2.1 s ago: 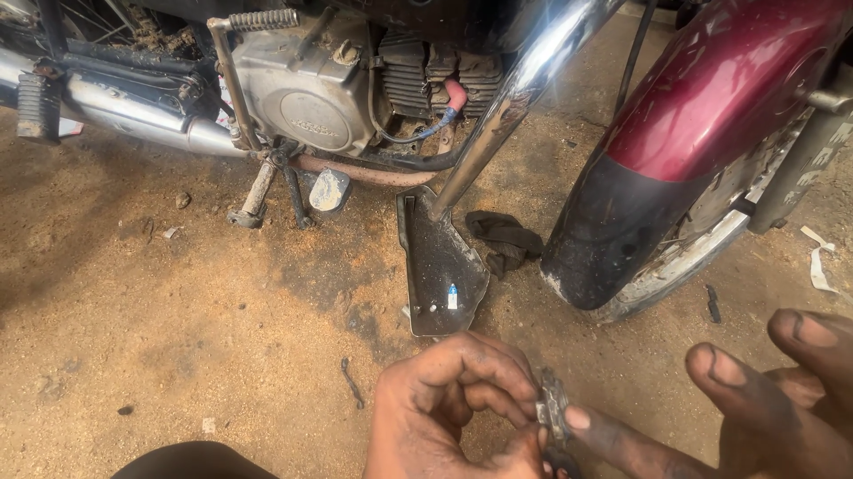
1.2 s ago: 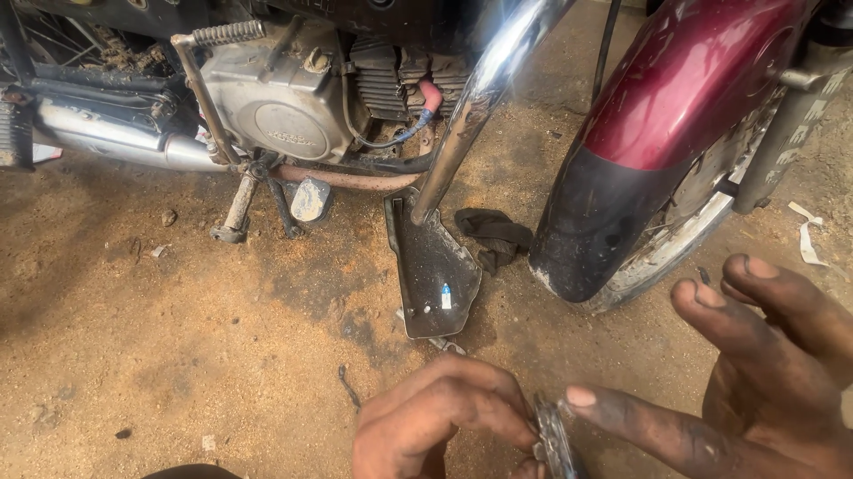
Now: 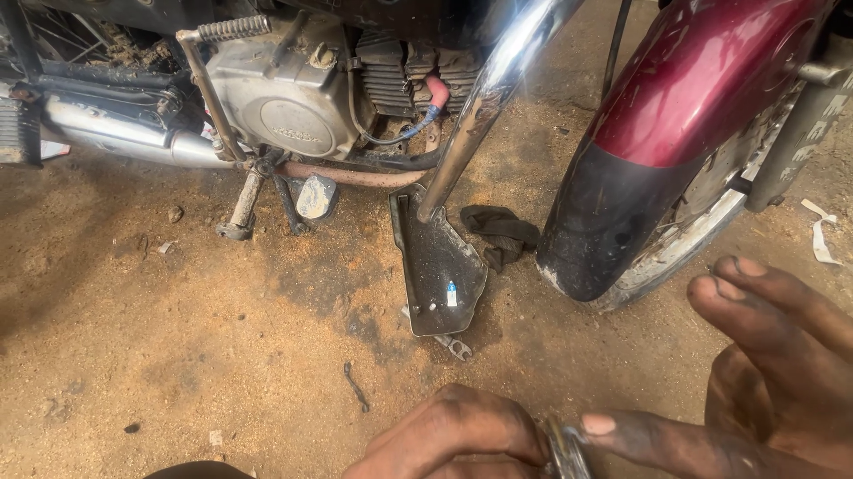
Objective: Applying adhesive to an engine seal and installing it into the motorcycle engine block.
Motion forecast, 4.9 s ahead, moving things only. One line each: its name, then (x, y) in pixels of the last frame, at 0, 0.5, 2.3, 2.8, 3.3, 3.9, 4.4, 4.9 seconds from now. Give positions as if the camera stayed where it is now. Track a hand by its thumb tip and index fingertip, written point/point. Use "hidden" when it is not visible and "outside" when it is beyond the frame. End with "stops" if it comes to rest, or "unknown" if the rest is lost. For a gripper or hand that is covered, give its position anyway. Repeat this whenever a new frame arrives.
round metal engine cap with seal: (566, 452) (563, 449) (561, 439) (569, 441) (563, 433) (566, 423) (565, 419) (558, 419)
left hand: (528, 478)/(529, 461) (536, 456)/(523, 463) (548, 453)/(522, 428) (529, 443)/(518, 428) (553, 437)/(537, 426) (534, 414)/(527, 388) (539, 425)/(516, 382) (523, 415)/(521, 378)
right hand: (627, 421)/(612, 400) (605, 444)/(610, 447) (677, 397)/(660, 373) (676, 467)/(638, 347) (644, 468)/(628, 352) (692, 478)/(644, 365) (724, 466)/(659, 363) (715, 471)/(654, 366)

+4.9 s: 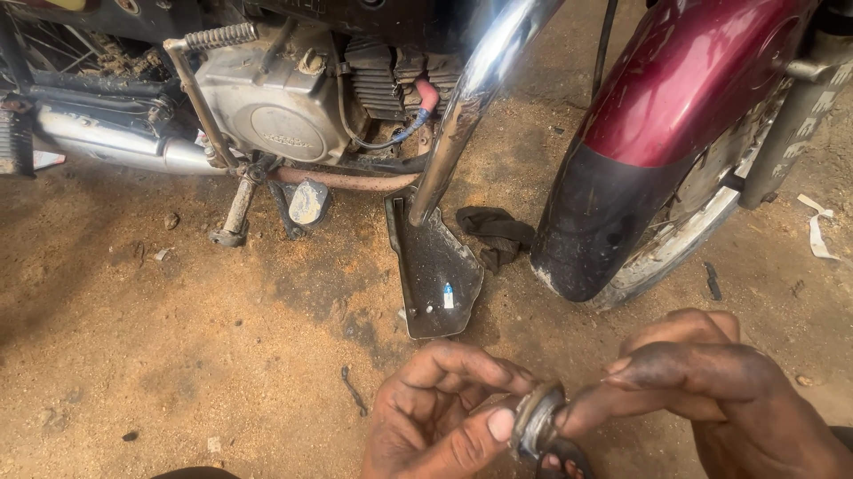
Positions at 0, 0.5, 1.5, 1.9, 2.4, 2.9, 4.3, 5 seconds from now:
round metal engine cap with seal: (537, 419) (537, 418) (544, 404) (546, 404) (553, 413) (548, 415) (503, 382) (506, 393)
left hand: (503, 415)/(502, 379) (501, 407)/(501, 377) (520, 420)/(523, 382) (516, 410)/(523, 384) (523, 412)/(533, 398) (517, 411)/(526, 396) (470, 395)/(478, 365) (480, 405)/(478, 381)
right hand: (690, 469)/(632, 365) (587, 475)/(570, 410) (607, 467)/(573, 408) (602, 452)/(597, 397) (583, 462)/(576, 411) (564, 453)/(554, 431) outside/(562, 421) outside/(553, 422)

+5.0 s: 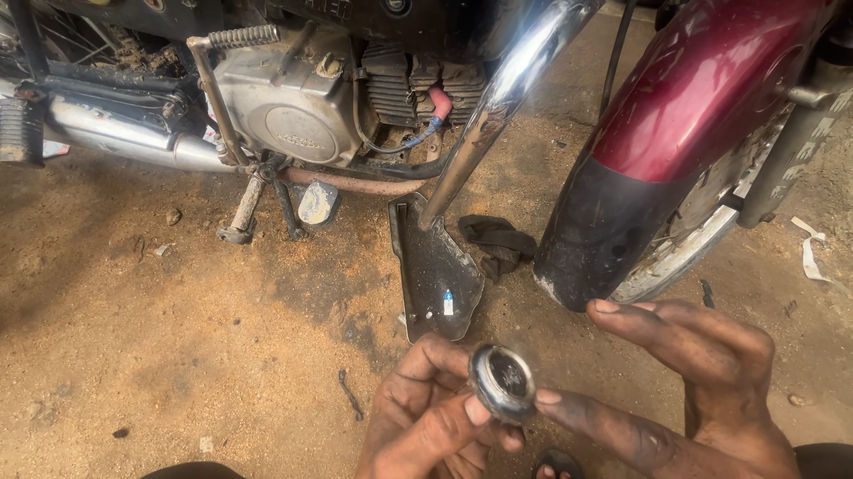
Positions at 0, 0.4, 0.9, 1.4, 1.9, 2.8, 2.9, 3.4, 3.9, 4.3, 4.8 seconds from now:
round metal engine cap with seal: (503, 383) (503, 385) (495, 378) (491, 382) (496, 388) (488, 373) (487, 375) (494, 422) (552, 438) stops
left hand: (478, 394)/(476, 371) (468, 393)/(481, 354) (464, 387)/(476, 362) (484, 406)/(453, 388) (488, 408)/(461, 413) (466, 386)/(464, 353) (467, 388)/(463, 355) (461, 419)/(467, 386) (534, 454)/(517, 413) (533, 443)/(518, 404) (547, 457)/(507, 424)
right hand: (557, 473)/(549, 409) (573, 467)/(555, 406) (568, 473)/(536, 411) (543, 476)/(524, 396) (575, 470)/(535, 386) (623, 464)/(572, 371) (575, 457)/(557, 372) (605, 445)/(589, 387) (650, 449)/(594, 321) (600, 441)/(563, 318) (598, 436)/(554, 334)

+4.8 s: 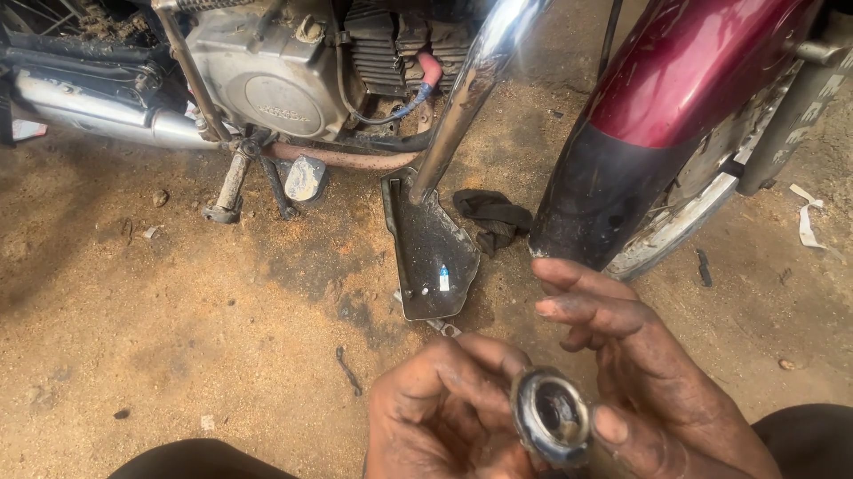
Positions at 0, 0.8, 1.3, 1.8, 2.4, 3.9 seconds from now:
round metal engine cap with seal: (552, 416) (396, 352) (402, 345) (409, 337) (428, 342) (508, 297)
dark cloth rag: (490, 217) (490, 217) (475, 235) (513, 353) (507, 393) hidden
left hand: (543, 437)/(501, 405) (368, 369)/(355, 341) (353, 330)/(335, 312) (386, 372)/(360, 348) (405, 372)/(384, 353) (533, 407)/(498, 378)
right hand: (596, 415)/(550, 310) (489, 270)/(506, 256) (511, 260)/(516, 262) (519, 332)/(532, 324) (526, 338)/(517, 308) (521, 335)/(533, 291)

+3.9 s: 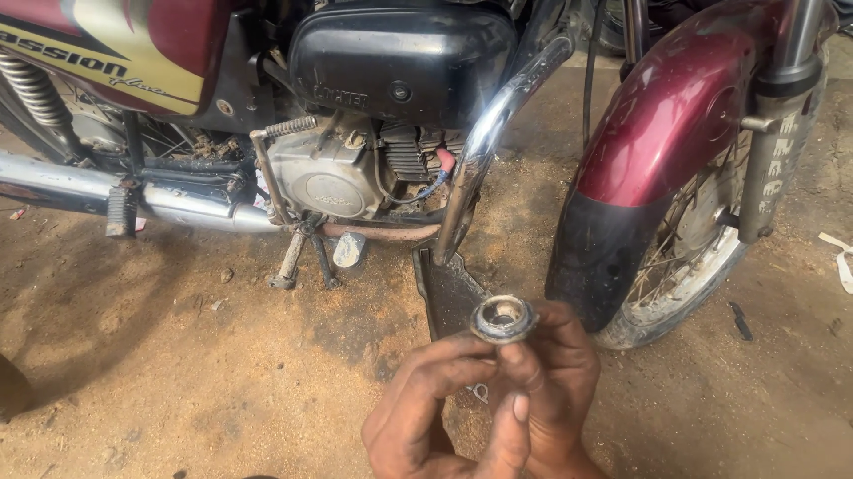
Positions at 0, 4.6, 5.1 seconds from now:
right hand: (513, 347)/(523, 314) (487, 163)/(490, 151) (504, 172)/(501, 174)

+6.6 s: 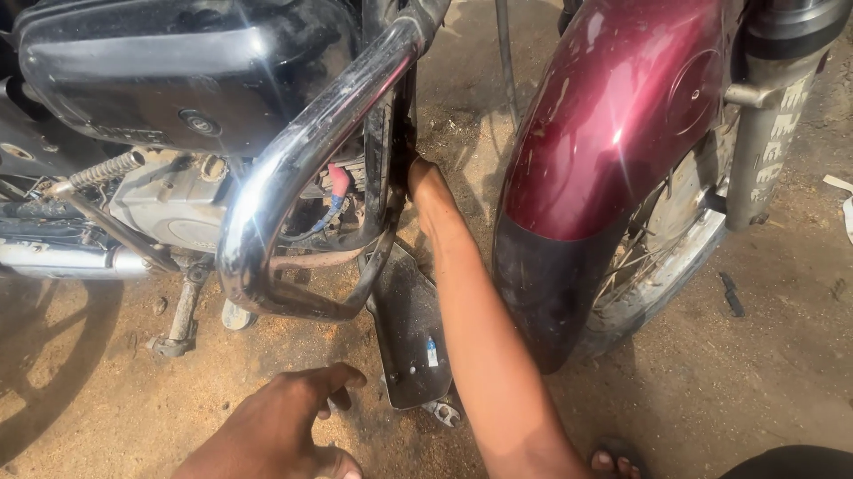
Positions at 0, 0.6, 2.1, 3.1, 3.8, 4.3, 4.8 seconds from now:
small blue and white adhesive tube: (432, 353) (432, 353) (432, 353) (438, 330) (433, 335) (434, 341) (446, 331)
tiny white tube cap: (412, 370) (412, 370) (412, 370) (409, 345) (403, 326) (415, 330) (418, 332)
left hand: (352, 461)/(360, 383) outside/(342, 387) outside (409, 354)/(406, 350) (401, 329)/(404, 316) (409, 333)/(411, 320) (422, 340)/(422, 320)
right hand: (399, 152)/(395, 171) (413, 158)/(395, 161) (430, 412)/(442, 413) (434, 340)/(436, 335) (429, 342)/(428, 331) (431, 343)/(431, 330) (441, 341)/(437, 329)

